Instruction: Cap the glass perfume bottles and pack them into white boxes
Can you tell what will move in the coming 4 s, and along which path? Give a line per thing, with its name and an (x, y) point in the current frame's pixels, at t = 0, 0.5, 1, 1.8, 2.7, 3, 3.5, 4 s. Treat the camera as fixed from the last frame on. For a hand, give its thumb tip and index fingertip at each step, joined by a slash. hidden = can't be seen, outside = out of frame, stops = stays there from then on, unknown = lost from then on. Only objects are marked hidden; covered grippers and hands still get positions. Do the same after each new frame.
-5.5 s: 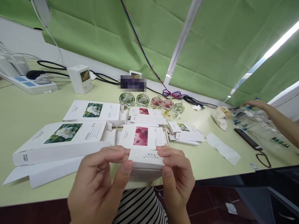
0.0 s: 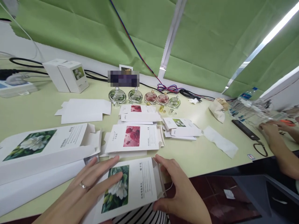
white carton with gardenia print: (127, 187) (128, 171) (128, 167) (128, 169) (128, 172) stops
right hand: (149, 211)/(153, 158) (147, 184)/(152, 149) (148, 182)/(153, 147) (157, 187)/(157, 145) (153, 197)/(153, 151) (154, 196)/(156, 148) (152, 193)/(156, 164) (150, 191)/(154, 160)

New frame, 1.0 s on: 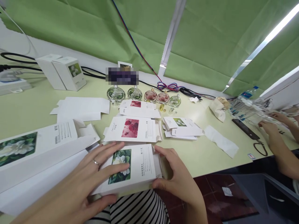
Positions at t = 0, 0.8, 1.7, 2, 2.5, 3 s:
white carton with gardenia print: (127, 168) (127, 170) (127, 174) stops
left hand: (108, 187)/(128, 169) (109, 184)/(126, 172) (109, 185)/(128, 176) stops
right hand: (148, 184)/(153, 147) (157, 188)/(157, 145) (154, 199)/(153, 151) (155, 199)/(156, 148) (152, 196)/(156, 165) (150, 194)/(154, 161)

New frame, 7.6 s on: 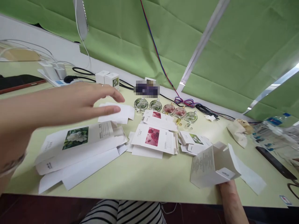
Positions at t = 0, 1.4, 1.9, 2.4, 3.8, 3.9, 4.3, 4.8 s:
plain white cardboard insert: (117, 113) (155, 195) (155, 191) (146, 188) (156, 185) (156, 184) (152, 181) (153, 177)
right hand: (220, 166)/(209, 155) outside/(171, 189) (167, 216)/(170, 173) outside/(162, 171) (161, 214)/(172, 167) (161, 218)/(168, 166) (159, 216)/(160, 163) (159, 205)/(165, 163)

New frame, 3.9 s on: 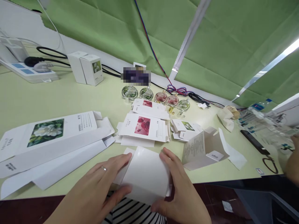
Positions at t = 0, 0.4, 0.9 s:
plain white cardboard insert: (146, 174) (142, 171) (143, 167)
left hand: (130, 185)/(130, 158) (119, 187)/(122, 161) (118, 186)/(120, 164)
right hand: (153, 203)/(159, 155) (151, 201)/(151, 152) (150, 192)/(156, 152)

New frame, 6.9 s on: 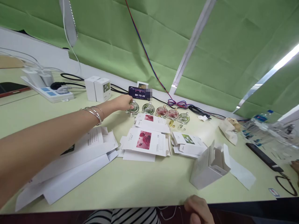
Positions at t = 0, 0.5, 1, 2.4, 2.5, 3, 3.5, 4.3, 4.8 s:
round glass perfume bottle with green flower label: (133, 108) (137, 133) (146, 188) (145, 182) (146, 183) (148, 183) (147, 182) (138, 179) (138, 179)

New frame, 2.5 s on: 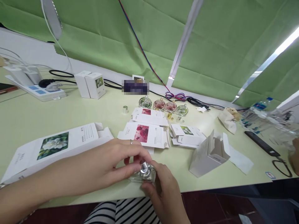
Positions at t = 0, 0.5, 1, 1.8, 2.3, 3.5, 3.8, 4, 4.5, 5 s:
round glass perfume bottle with green flower label: (144, 174) (146, 174) (144, 174) (134, 171) (134, 171) (135, 171) stops
left hand: (141, 166)/(153, 169) (139, 171)/(162, 168) (142, 167)/(154, 161) (148, 164)/(137, 145) (148, 164)/(142, 145) (149, 166)/(143, 143) (148, 170)/(145, 142) (147, 172)/(146, 142) (147, 171)/(149, 144) (147, 171)/(146, 141)
right hand: (144, 181)/(145, 162) (143, 181)/(145, 163) (143, 181)/(145, 162) (140, 179)/(140, 160) (140, 179)/(140, 160) (138, 179)/(133, 165) (138, 180)/(132, 167) (139, 179)/(133, 166) (137, 182)/(136, 165) (139, 179)/(136, 161)

